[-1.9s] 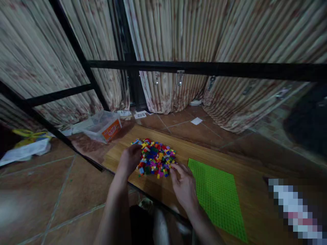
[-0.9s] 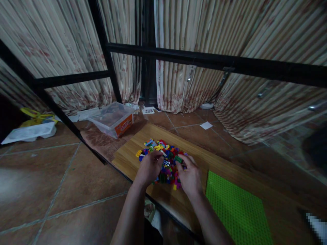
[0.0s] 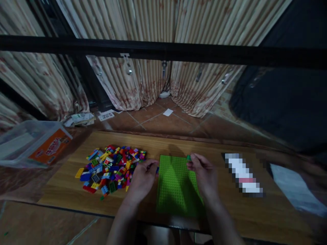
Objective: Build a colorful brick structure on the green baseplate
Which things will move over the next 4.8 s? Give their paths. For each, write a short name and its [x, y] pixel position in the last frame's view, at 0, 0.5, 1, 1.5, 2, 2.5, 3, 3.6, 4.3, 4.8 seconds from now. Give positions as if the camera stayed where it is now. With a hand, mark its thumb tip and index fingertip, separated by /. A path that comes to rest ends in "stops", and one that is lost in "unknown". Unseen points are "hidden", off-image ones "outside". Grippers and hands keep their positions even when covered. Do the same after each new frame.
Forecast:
dark green brick: [189, 158] [190, 161] [197, 164] [176, 165] [171, 167] stops
dark blue brick: [157, 170] [166, 167] [169, 164] [162, 161] hidden hidden hidden hidden hidden hidden
left hand: [157, 164]/[161, 165] [171, 171]/[172, 165] [173, 164]/[174, 166] [166, 160]/[167, 166] [164, 160]/[165, 165] stops
right hand: [191, 155]/[190, 154] [189, 162]/[187, 157] [196, 165]/[195, 161] [177, 167]/[176, 164] [173, 169]/[172, 165] [174, 170]/[173, 168] stops

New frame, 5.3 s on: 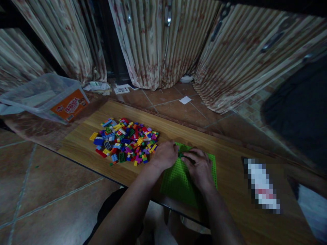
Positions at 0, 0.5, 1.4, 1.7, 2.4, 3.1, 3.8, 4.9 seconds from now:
left hand: [177, 146]/[177, 150] [176, 146]/[176, 150] [174, 145]/[175, 152] [178, 152]/[179, 155] [177, 153]/[179, 155] [177, 150]/[179, 153] [177, 151]/[179, 154] [153, 133]/[149, 130]
right hand: [183, 157]/[182, 155] [183, 157]/[182, 153] [192, 156]/[189, 154] [190, 156]/[187, 155] [188, 157]/[186, 156] [190, 154]/[187, 155] [189, 154]/[186, 156] [194, 153]/[191, 154]

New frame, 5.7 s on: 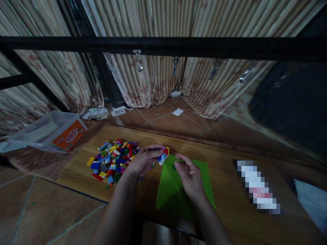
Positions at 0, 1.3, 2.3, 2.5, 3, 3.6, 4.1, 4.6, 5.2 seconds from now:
small light blue brick: hidden hidden hidden hidden [153, 159] [158, 162] [154, 164] [151, 165] [146, 166]
long white brick with red piece: [163, 158] [170, 170] [155, 159] [160, 163] [159, 167] [157, 151] stops
small yellow brick: [168, 149] hidden hidden hidden [152, 162] [161, 163] [161, 165] [155, 165] hidden
left hand: [166, 152]/[165, 148] [174, 167]/[174, 167] [157, 157]/[156, 158] [161, 160]/[160, 163] [154, 156]/[153, 154] [160, 159]/[159, 161] [160, 164]/[159, 167] [151, 164]/[151, 164] [148, 163]/[147, 165]
right hand: [176, 163]/[176, 156] [176, 160]/[170, 160] [151, 170]/[161, 152] [154, 168]/[156, 155] [153, 171]/[155, 159] [156, 166]/[155, 161] [158, 168]/[155, 165] [154, 167]/[151, 163] [148, 168]/[146, 163]

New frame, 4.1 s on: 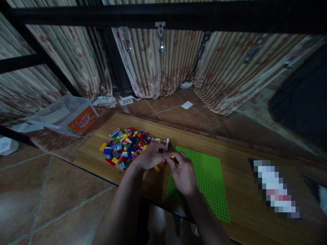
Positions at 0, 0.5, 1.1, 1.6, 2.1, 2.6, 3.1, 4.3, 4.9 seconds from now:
dark blue brick: hidden hidden hidden hidden hidden [177, 158] [181, 162] [182, 164] hidden
small light blue brick: [166, 154] [162, 155] [157, 155] [157, 154] [169, 154] [197, 161] stops
left hand: [173, 155]/[171, 158] [163, 154]/[163, 154] [161, 153]/[159, 155] [160, 152]/[159, 149] [171, 153]/[168, 150] [184, 162]/[186, 158] [183, 165]/[187, 157] [185, 166]/[189, 158] [185, 168]/[190, 159]
right hand: [170, 159]/[166, 156] [166, 158]/[162, 153] [160, 158]/[158, 153] [161, 158]/[156, 158] [169, 157]/[166, 152] [199, 163]/[196, 161] [195, 164]/[192, 161] [197, 165]/[192, 162] [199, 162]/[194, 158]

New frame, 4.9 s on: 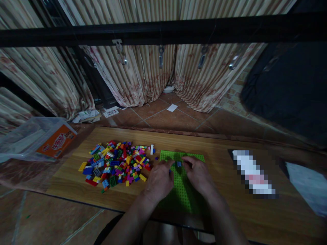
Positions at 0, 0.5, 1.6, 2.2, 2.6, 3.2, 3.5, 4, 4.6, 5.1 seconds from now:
dark blue brick: hidden hidden hidden [170, 159] [176, 163] [185, 164] [183, 165] [183, 164] hidden hidden
left hand: [171, 172]/[175, 162] [169, 176]/[178, 165] [173, 177]/[179, 170] [171, 155]/[172, 155] [178, 164]/[178, 157] [171, 165]/[176, 157] [174, 169]/[178, 159] [174, 176]/[181, 163] [177, 174]/[182, 164] [177, 172]/[183, 165]
right hand: [184, 163]/[179, 160] [182, 163]/[177, 164] [180, 163]/[177, 163] [179, 161]/[175, 157] [177, 165]/[172, 161] [188, 165]/[185, 163] stops

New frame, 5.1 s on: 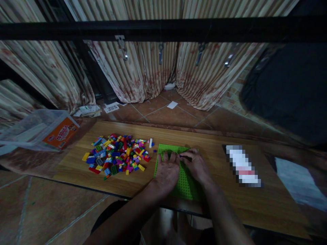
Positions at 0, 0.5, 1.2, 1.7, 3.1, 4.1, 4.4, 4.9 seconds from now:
left hand: [173, 164]/[179, 158] [168, 160]/[175, 149] [187, 174]/[181, 158] [187, 175]/[180, 159] [138, 161]/[145, 155] [143, 161]/[152, 150] [146, 157]/[152, 153] [144, 151]/[148, 157]
right hand: [181, 158]/[179, 156] [189, 153]/[185, 153] [186, 157]/[184, 159] [185, 157]/[184, 160] [147, 162]/[145, 157] [148, 155]/[146, 154] [149, 155]/[146, 152] [147, 153]/[145, 153]

